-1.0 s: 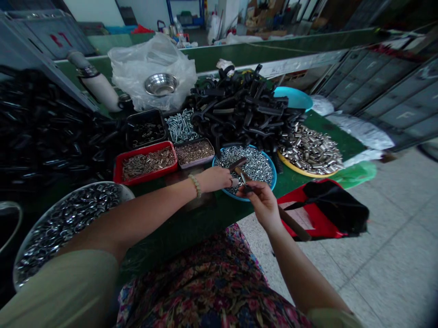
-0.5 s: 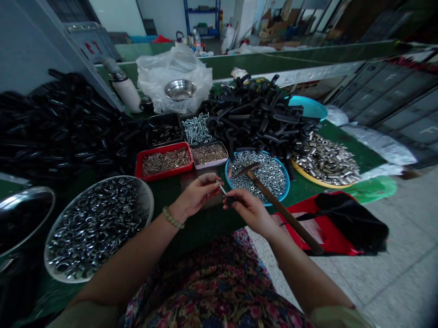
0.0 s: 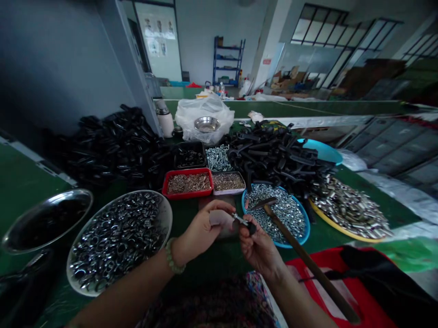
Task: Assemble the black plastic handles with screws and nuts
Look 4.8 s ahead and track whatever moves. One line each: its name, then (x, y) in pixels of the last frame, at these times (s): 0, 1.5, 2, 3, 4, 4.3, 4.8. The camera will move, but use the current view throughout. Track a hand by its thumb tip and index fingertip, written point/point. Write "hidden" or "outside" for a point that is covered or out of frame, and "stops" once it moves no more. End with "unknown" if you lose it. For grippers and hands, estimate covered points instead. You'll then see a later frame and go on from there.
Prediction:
silver screw with black fitting: (244, 222) (224, 217) (218, 233) (226, 241) hidden hidden hidden
black plastic handle body: hidden (135, 162) (199, 228) (216, 232) (199, 218) (217, 223) (214, 221)
left hand: (228, 222)/(231, 230) (140, 159)/(135, 157) (207, 211)/(212, 213) (226, 244)/(224, 224) (213, 225)/(207, 199) (222, 233)/(224, 214) (215, 230)/(215, 210)
right hand: (252, 232)/(246, 220) (230, 222)/(229, 217) (231, 251)/(217, 244) (233, 248)/(228, 240) (209, 204)/(210, 203) (197, 179)/(196, 180) (217, 199)/(213, 200)

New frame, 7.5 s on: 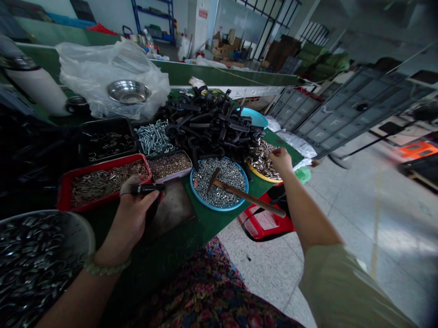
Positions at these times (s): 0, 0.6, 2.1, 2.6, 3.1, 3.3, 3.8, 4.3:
black plastic handle body: (149, 191) (152, 201) (150, 229) (157, 218) (160, 219) (164, 218) (160, 221) (159, 221)
silver metal sleeve: (272, 155) (178, 191) (171, 194) hidden hidden hidden hidden hidden
black plastic lever handle: hidden hidden (184, 228) (198, 239) (193, 251) (186, 255) (179, 255) (175, 252)
left hand: (160, 192)/(143, 176) (160, 202)/(146, 184) (147, 209)/(153, 208) (160, 218)/(159, 219) (161, 222)/(153, 230) (165, 223)/(156, 230) (160, 224)/(152, 231) (159, 225)/(154, 224)
right hand: (270, 155)/(272, 153) (168, 197)/(168, 191) (158, 196)/(167, 209) (144, 210)/(162, 221) (157, 208)/(169, 222) (162, 210)/(171, 225) (162, 212)/(166, 228) (155, 221)/(162, 233)

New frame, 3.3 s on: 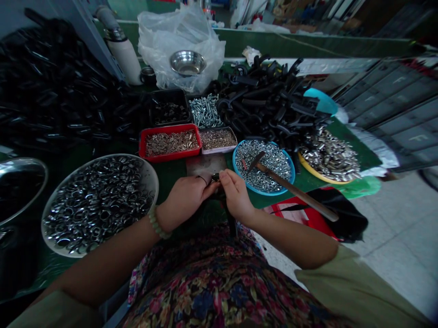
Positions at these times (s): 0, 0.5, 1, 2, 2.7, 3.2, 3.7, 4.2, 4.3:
wooden-handled hammer: (288, 187) (288, 187) (288, 187) (288, 187) (288, 187) (265, 169) (238, 159) (223, 161) (225, 160)
black plastic handle body: (211, 182) (208, 184) (207, 184) (198, 182) (203, 179) stops
black plastic lever handle: (230, 217) (223, 215) (220, 211) (197, 169) (209, 165) stops
left hand: (218, 185)/(207, 189) (214, 185)/(204, 189) (211, 186)/(205, 185) (177, 136)/(178, 136) (199, 166)/(203, 155) (204, 168)/(212, 155) (203, 184)/(208, 171) (201, 184)/(203, 165) (202, 185)/(205, 167)
right hand: (221, 173)/(224, 188) (220, 174)/(218, 189) (214, 180)/(216, 192) (191, 136)/(190, 134) (219, 166)/(219, 167) (260, 170)/(261, 166) (238, 167)/(232, 161) (225, 170)/(219, 164) (228, 169)/(222, 163)

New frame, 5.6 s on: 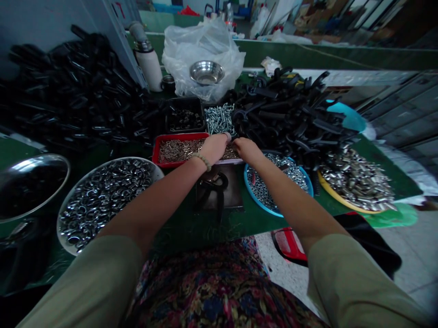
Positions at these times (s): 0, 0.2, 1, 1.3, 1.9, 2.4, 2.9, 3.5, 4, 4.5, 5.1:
wooden-handled hammer: (287, 175) (287, 175) (287, 175) (287, 175) (287, 175) (281, 178) (239, 169) (235, 164) (227, 186) (287, 186) (306, 214)
left hand: (225, 142)/(226, 144) (218, 168)/(219, 168) (212, 190)/(213, 188) (211, 196)/(214, 190) (209, 196)/(213, 191) (209, 197)/(213, 190) (209, 197)/(212, 191) (210, 197)/(213, 190) (218, 148)/(218, 150) (227, 148)/(226, 150) (215, 170)/(216, 171)
right hand: (235, 146)/(232, 145) (234, 149)/(232, 147) (233, 149)/(228, 149) (228, 159)/(225, 158) (221, 174)/(219, 174) (272, 181)/(274, 170) (245, 186)/(240, 170) (237, 181)/(231, 167) (235, 195)/(229, 179) (286, 191)/(287, 180) (252, 176)/(249, 171)

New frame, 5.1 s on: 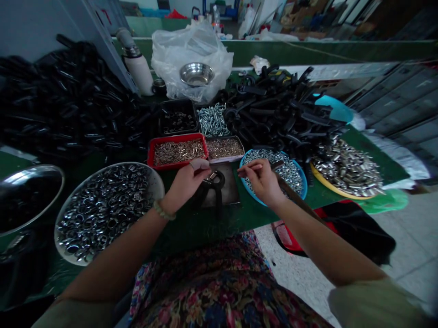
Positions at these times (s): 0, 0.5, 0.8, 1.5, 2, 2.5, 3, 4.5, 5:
wooden-handled hammer: (298, 200) (298, 200) (298, 200) (298, 200) (298, 200) (298, 200) (298, 200) (236, 180) (261, 172)
black plastic handle body: (205, 187) (207, 186) (207, 186) (207, 187) (208, 186) (208, 185) (208, 185) (201, 191) (198, 194)
thin metal pin: (241, 169) (218, 179) (223, 176) (220, 182) (226, 179) (223, 181) (227, 181) hidden hidden
left hand: (210, 169)/(211, 169) (206, 187)/(210, 184) (206, 186)/(209, 185) (208, 185)/(210, 183) (207, 185)/(208, 184) (210, 185)/(211, 182) (208, 185)/(209, 182) (198, 212)/(204, 198) (134, 195)/(137, 183)
right hand: (246, 172)/(243, 168) (221, 177)/(221, 178) (227, 164)/(229, 171) (224, 179)/(225, 180) (225, 170)/(230, 175) (231, 176)/(231, 179) (230, 172)/(233, 178) (230, 195)/(221, 180) (255, 185)/(253, 172)

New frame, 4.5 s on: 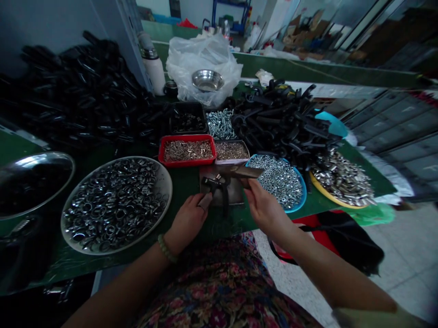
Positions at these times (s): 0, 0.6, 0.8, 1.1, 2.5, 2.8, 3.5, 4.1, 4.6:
wooden-handled hammer: (245, 179) (263, 176) (274, 185) (292, 200) stops
black plastic handle body: (209, 189) (206, 191) (206, 191) (207, 190) (173, 179) outside hidden hidden hidden
silver metal sleeve: (218, 177) (219, 177) (219, 177) (217, 176) (177, 169) hidden hidden hidden hidden
black plastic lever handle: (225, 197) (225, 196) (225, 196) (225, 192) (195, 190) outside hidden hidden hidden
silver screw: hidden hidden hidden hidden hidden hidden (225, 141) (243, 178) (229, 171)
left hand: (205, 208)/(211, 195) (148, 186)/(150, 175) (49, 162)/(44, 170) (73, 166)/(66, 171) (181, 195)/(177, 184) outside unknown
right hand: (239, 192)/(231, 178) (259, 186)/(257, 174) unknown

